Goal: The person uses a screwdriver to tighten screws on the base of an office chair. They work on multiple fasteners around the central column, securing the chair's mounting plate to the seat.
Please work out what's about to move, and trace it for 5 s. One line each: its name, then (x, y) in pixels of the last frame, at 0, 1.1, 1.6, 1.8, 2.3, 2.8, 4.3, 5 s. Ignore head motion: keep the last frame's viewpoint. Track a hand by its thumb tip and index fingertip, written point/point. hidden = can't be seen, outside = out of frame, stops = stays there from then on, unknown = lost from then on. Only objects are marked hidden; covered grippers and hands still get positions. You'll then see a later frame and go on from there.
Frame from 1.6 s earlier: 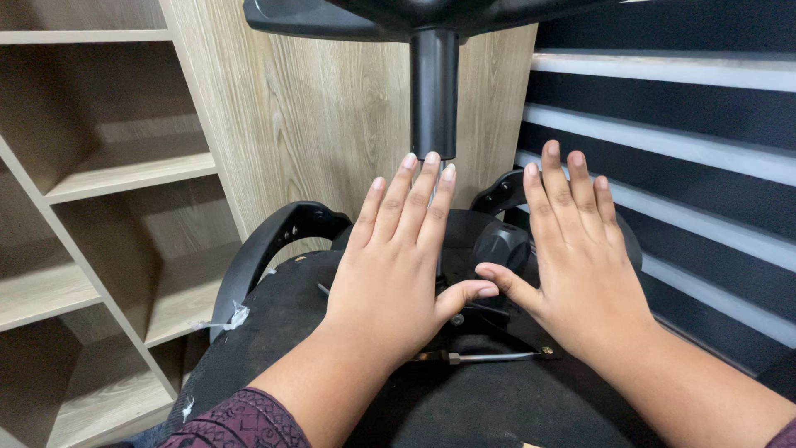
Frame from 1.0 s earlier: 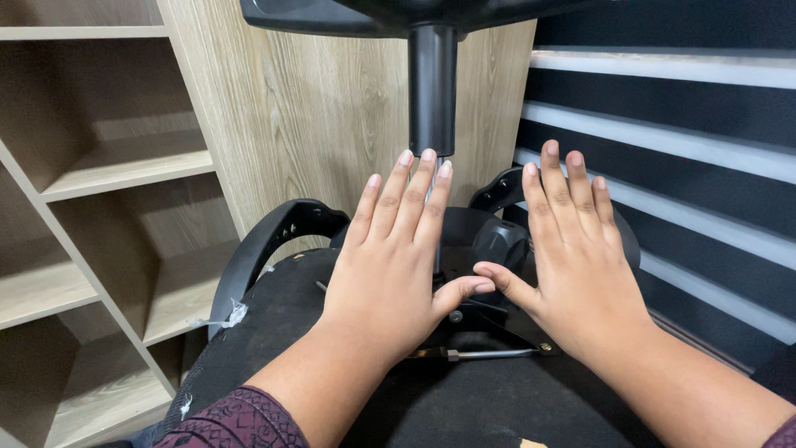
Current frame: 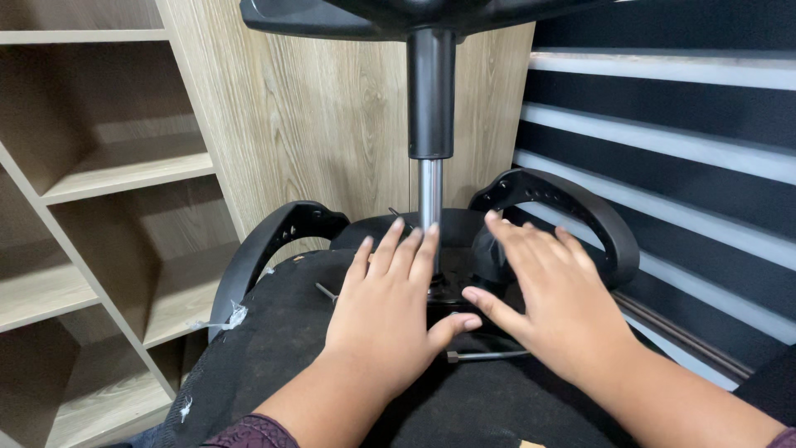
black-handled screwdriver: (450, 357) (430, 357) (438, 296) (503, 232) (598, 245) (574, 244) (607, 244) (593, 248)
left hand: (480, 320)/(431, 221) (434, 374)/(403, 291) (333, 274)/(329, 287) (338, 271)/(329, 291) (401, 374)/(348, 293) outside/(270, 367) (335, 424)/(324, 327) (363, 371)/(347, 341)
right hand: (471, 296)/(496, 214) (467, 366)/(463, 350) (478, 323)/(484, 321) (520, 288)/(513, 291) (550, 275)/(540, 280) (533, 280)/(526, 280) (566, 271)/(564, 274) (555, 280)/(551, 284)

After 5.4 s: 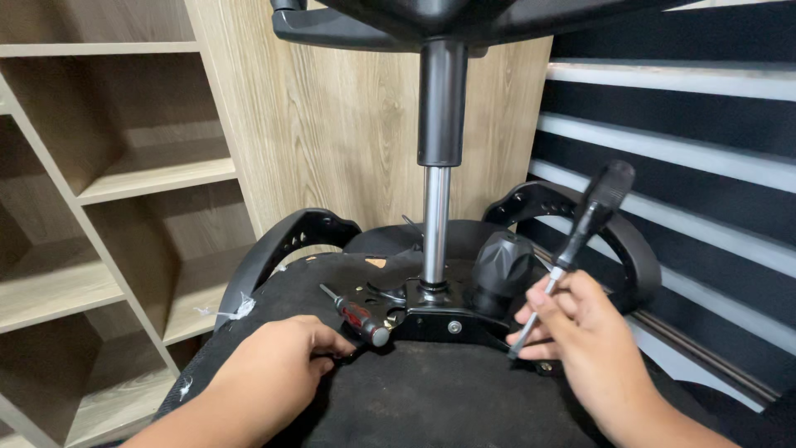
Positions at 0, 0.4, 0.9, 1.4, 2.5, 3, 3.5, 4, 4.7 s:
black-handled screwdriver: (570, 255) (459, 238) (405, 264) (400, 261) (390, 263) (375, 260) (375, 258) (375, 257) (381, 261)
left hand: (335, 364)/(349, 349) (314, 356)/(344, 336) (325, 356)/(342, 329) (335, 366)/(336, 352) (339, 369)/(333, 363) (348, 357)/(340, 348) (342, 358)/(334, 352) (350, 361)/(341, 355) (352, 360)/(343, 360)
right hand: (536, 288)/(531, 296) (422, 278)/(424, 285) (370, 304)/(372, 302) (370, 298)/(372, 295) (360, 307)/(367, 306) (354, 307)/(359, 302) (355, 305)/(356, 300) (357, 306)/(357, 300) (389, 205)/(425, 164)

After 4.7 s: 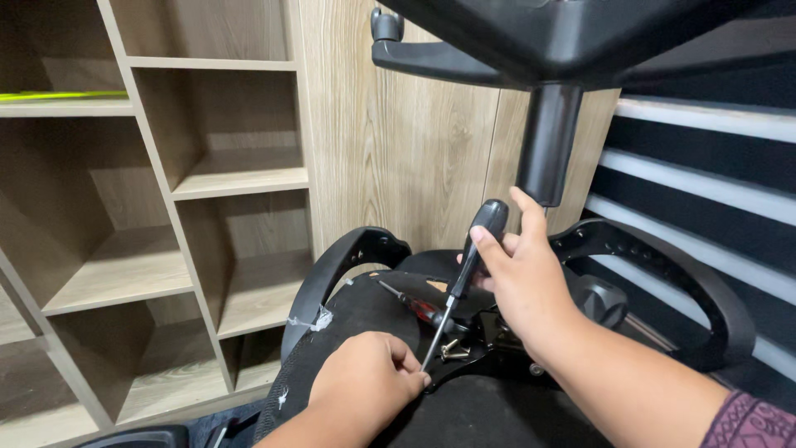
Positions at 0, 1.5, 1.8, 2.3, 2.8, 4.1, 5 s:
black-handled screwdriver: (460, 286) (435, 282) (451, 286) (469, 292) (463, 290) (464, 298) (444, 291)
left hand: (423, 383)/(413, 382) (425, 385)/(418, 379) (426, 384)/(421, 376) (414, 384)/(416, 373) (383, 375)/(398, 353) (419, 380)/(420, 370) (426, 383)/(414, 373)
right hand: (477, 232)/(512, 195) (420, 218)/(438, 192) (445, 217)/(466, 200) (484, 228)/(504, 212) (482, 229)/(488, 198) (465, 265)/(485, 197) (447, 243)/(454, 193)

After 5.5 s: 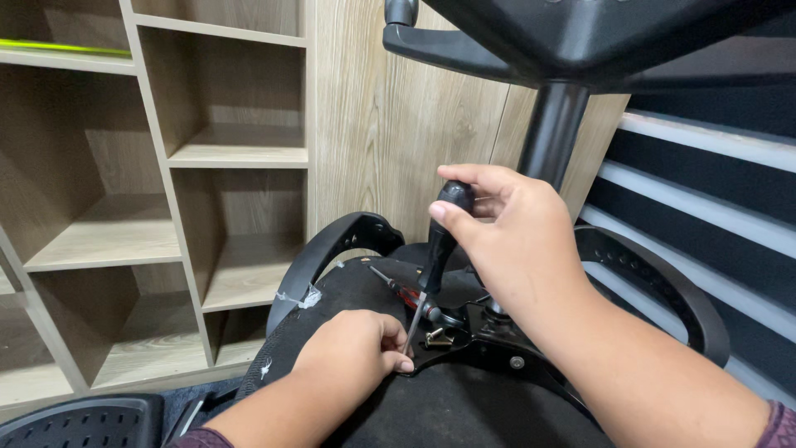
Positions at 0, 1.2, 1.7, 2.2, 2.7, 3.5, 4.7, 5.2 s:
black-handled screwdriver: (433, 275) (436, 274) (454, 275) stops
right hand: (435, 213)/(439, 176) (446, 205)/(460, 185) (458, 254)/(447, 218) (469, 253)/(524, 180) (480, 213)/(500, 193) (484, 212)/(483, 192) (493, 215)/(504, 195) (493, 216)/(501, 197)

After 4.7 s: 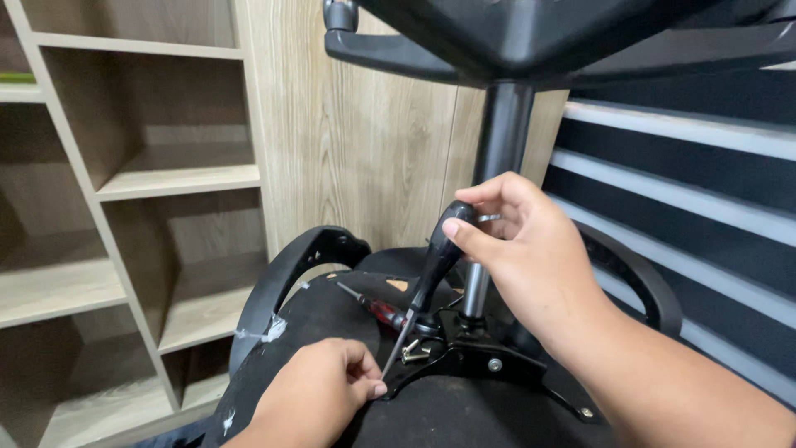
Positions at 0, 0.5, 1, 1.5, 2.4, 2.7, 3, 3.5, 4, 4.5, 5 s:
right hand: (445, 224)/(454, 202) (445, 226)/(451, 204) (435, 237)/(446, 207) (441, 239)/(459, 213) (453, 226)/(462, 208) (450, 221)/(455, 195) (437, 227)/(444, 206) (441, 234)/(449, 208) (443, 238)/(468, 217) (441, 216)/(449, 186) (445, 223)/(455, 210)

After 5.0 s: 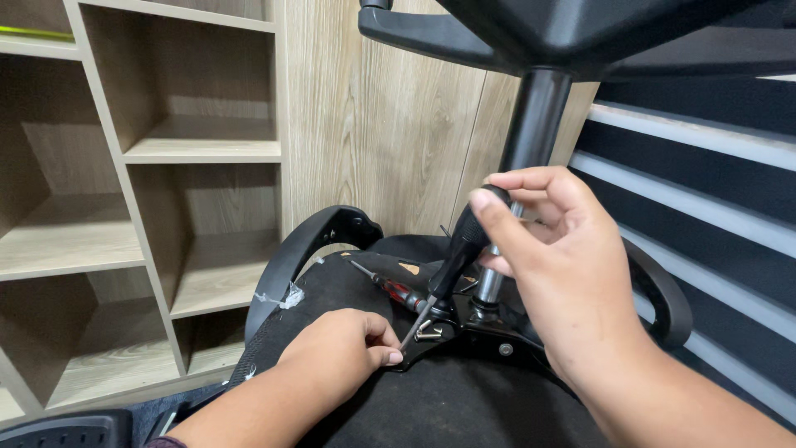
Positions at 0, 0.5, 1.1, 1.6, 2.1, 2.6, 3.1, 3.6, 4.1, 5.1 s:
right hand: (480, 203)/(490, 191) (478, 205)/(486, 183) (480, 205)/(491, 190) (483, 202)/(489, 180) (481, 197)/(476, 181) (466, 218)/(479, 189) (470, 223)/(489, 204) (487, 225)/(495, 197) (484, 215)/(494, 193) (462, 258)/(489, 205)

